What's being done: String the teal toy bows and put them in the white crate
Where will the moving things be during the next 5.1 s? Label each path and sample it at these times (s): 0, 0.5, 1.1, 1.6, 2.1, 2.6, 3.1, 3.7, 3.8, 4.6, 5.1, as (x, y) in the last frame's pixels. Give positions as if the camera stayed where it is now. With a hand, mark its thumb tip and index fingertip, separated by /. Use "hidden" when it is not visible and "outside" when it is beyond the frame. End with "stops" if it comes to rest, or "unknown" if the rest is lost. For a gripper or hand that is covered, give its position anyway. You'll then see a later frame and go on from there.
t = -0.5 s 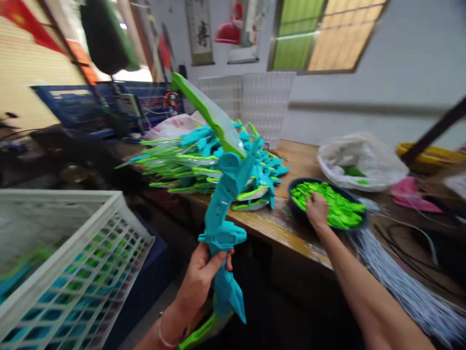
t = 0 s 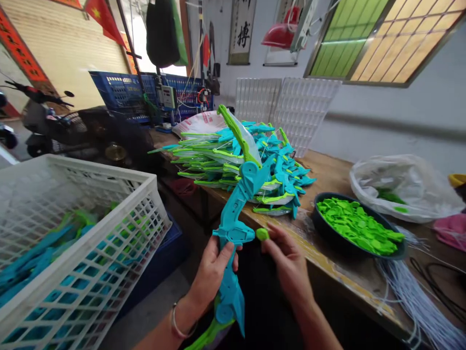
teal and green toy bow: (232, 234) (229, 242) (230, 246) (230, 250) (232, 264) (251, 274) (222, 280) (172, 290) (181, 301) (208, 345) (208, 340)
small green plastic cap: (262, 234) (243, 250) (237, 250) (240, 256) (238, 270) (253, 285) hidden hidden hidden hidden hidden
left hand: (234, 240)/(236, 240) (231, 249)/(232, 244) (233, 251)/(234, 250) (236, 257)/(235, 258) (233, 269)/(234, 267) (252, 279)/(248, 275) unknown
right hand: (266, 239)/(267, 224) (245, 256)/(244, 253) (248, 252)/(240, 250) (240, 259)/(238, 244) (240, 270)/(240, 266) (288, 279)/(282, 275) (360, 236)/(367, 239) (366, 233)/(365, 228) (349, 227)/(350, 220) outside/(211, 318) outside/(212, 335)

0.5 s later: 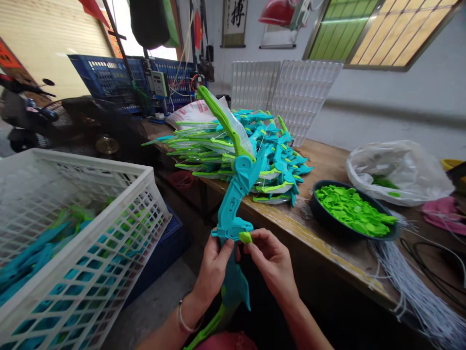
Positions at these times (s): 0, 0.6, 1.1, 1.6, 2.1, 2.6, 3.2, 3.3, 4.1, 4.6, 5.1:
teal and green toy bow: (231, 230) (232, 234) (232, 239) (235, 251) (253, 260) (226, 266) (178, 278) (187, 288) (216, 326) (216, 321) (217, 326)
small green plastic cap: (245, 237) (240, 238) (242, 244) (241, 257) (255, 269) hidden hidden hidden hidden hidden hidden
left hand: (233, 237)/(234, 232) (236, 239)/(236, 238) (239, 244)/(237, 245) (236, 255)/(236, 254) (254, 264)/(250, 261) unknown
right hand: (248, 243)/(247, 241) (251, 239)/(243, 238) (243, 247)/(240, 232) (243, 257)/(242, 253) (288, 263)/(282, 259) (355, 221)/(361, 223) (362, 217)/(361, 213) (346, 212)/(347, 205) (232, 349)/(218, 302) (234, 344)/(220, 317) (235, 345)/(226, 324)

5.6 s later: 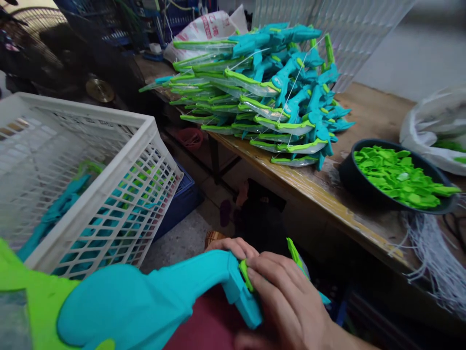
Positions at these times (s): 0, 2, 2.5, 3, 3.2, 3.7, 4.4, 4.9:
teal and green toy bow: (236, 278) hidden (261, 249) (239, 259) (231, 263) (231, 255) stops
small green plastic cap: (246, 275) hidden (256, 248) (235, 261) (227, 267) (230, 261) (234, 265) hidden
white bowstring: hidden (404, 236) (279, 215) (279, 239) (276, 241) (332, 246) (318, 240) (316, 241)
right hand: (249, 333)/(245, 272) (382, 242)/(385, 249) (253, 271)/(253, 267) (319, 219)/(310, 219) (329, 221)/(328, 220) (375, 232)/(367, 228) (335, 219)/(328, 217) (334, 216)/(326, 218)

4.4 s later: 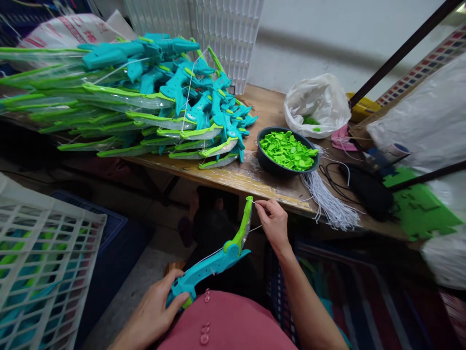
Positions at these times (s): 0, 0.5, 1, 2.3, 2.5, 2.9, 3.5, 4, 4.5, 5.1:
teal and green toy bow: (182, 292) (183, 292) (185, 291) (211, 269) (207, 276) (140, 317) (72, 331) (89, 318) (171, 309) (164, 313)
small green plastic cap: (186, 302) hidden hidden (211, 276) (207, 283) hidden hidden hidden hidden hidden
white bowstring: (252, 229) (253, 229) (214, 253) (240, 249) (244, 248) (185, 320) (176, 308) (167, 305) (199, 267) (170, 281)
left hand: (188, 288)/(187, 283) (188, 292)/(188, 282) (189, 292)/(188, 281) (73, 264)/(105, 261) (59, 275)/(101, 267) (23, 328)/(94, 304) (29, 336)/(97, 323) (48, 317)/(115, 297) (103, 281)/(137, 264) (111, 270)/(118, 275)
right hand: (258, 204)/(254, 204) (258, 201)/(255, 204) (250, 202)/(252, 192) unknown

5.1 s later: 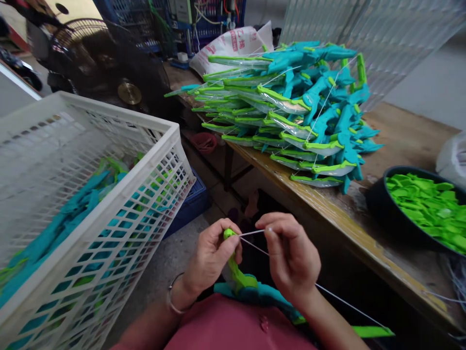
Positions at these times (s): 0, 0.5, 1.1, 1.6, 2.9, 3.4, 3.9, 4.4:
teal and green toy bow: (280, 301) (279, 294) (279, 296) (287, 303) (296, 340) (290, 340) outside outside
white bowstring: (324, 290) (337, 289) (340, 292) (360, 309) outside outside outside outside
left hand: (238, 234)/(240, 240) (239, 233)/(242, 238) (240, 224)/(238, 236) (246, 230)/(241, 240) (249, 247)/(248, 254) (254, 253)/(251, 260) (262, 267)/(255, 275) (261, 259)/(253, 269)
right hand: (267, 231)/(265, 235) (243, 232)/(249, 237) (248, 233)/(246, 237) (255, 237)/(251, 242) (258, 257)/(254, 255) (262, 264)/(260, 270) (273, 278)/(270, 281) (276, 271)/(270, 278)

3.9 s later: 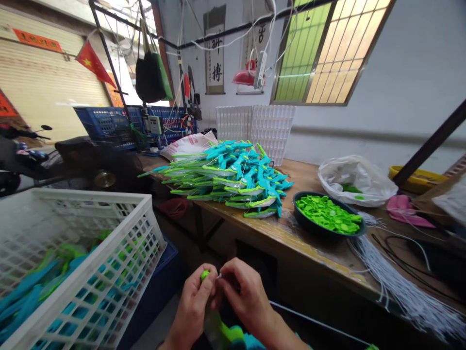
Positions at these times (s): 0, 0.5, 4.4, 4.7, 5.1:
teal and green toy bow: (255, 342) (264, 339) hidden hidden hidden
white bowstring: (309, 319) (295, 306) hidden hidden hidden
teal and green toy bow: hidden hidden hidden (240, 237) (223, 235)
right hand: (225, 275)/(223, 278) (224, 267)/(222, 274) (307, 205)/(310, 204) (306, 206)/(310, 208) (309, 198)/(313, 205)

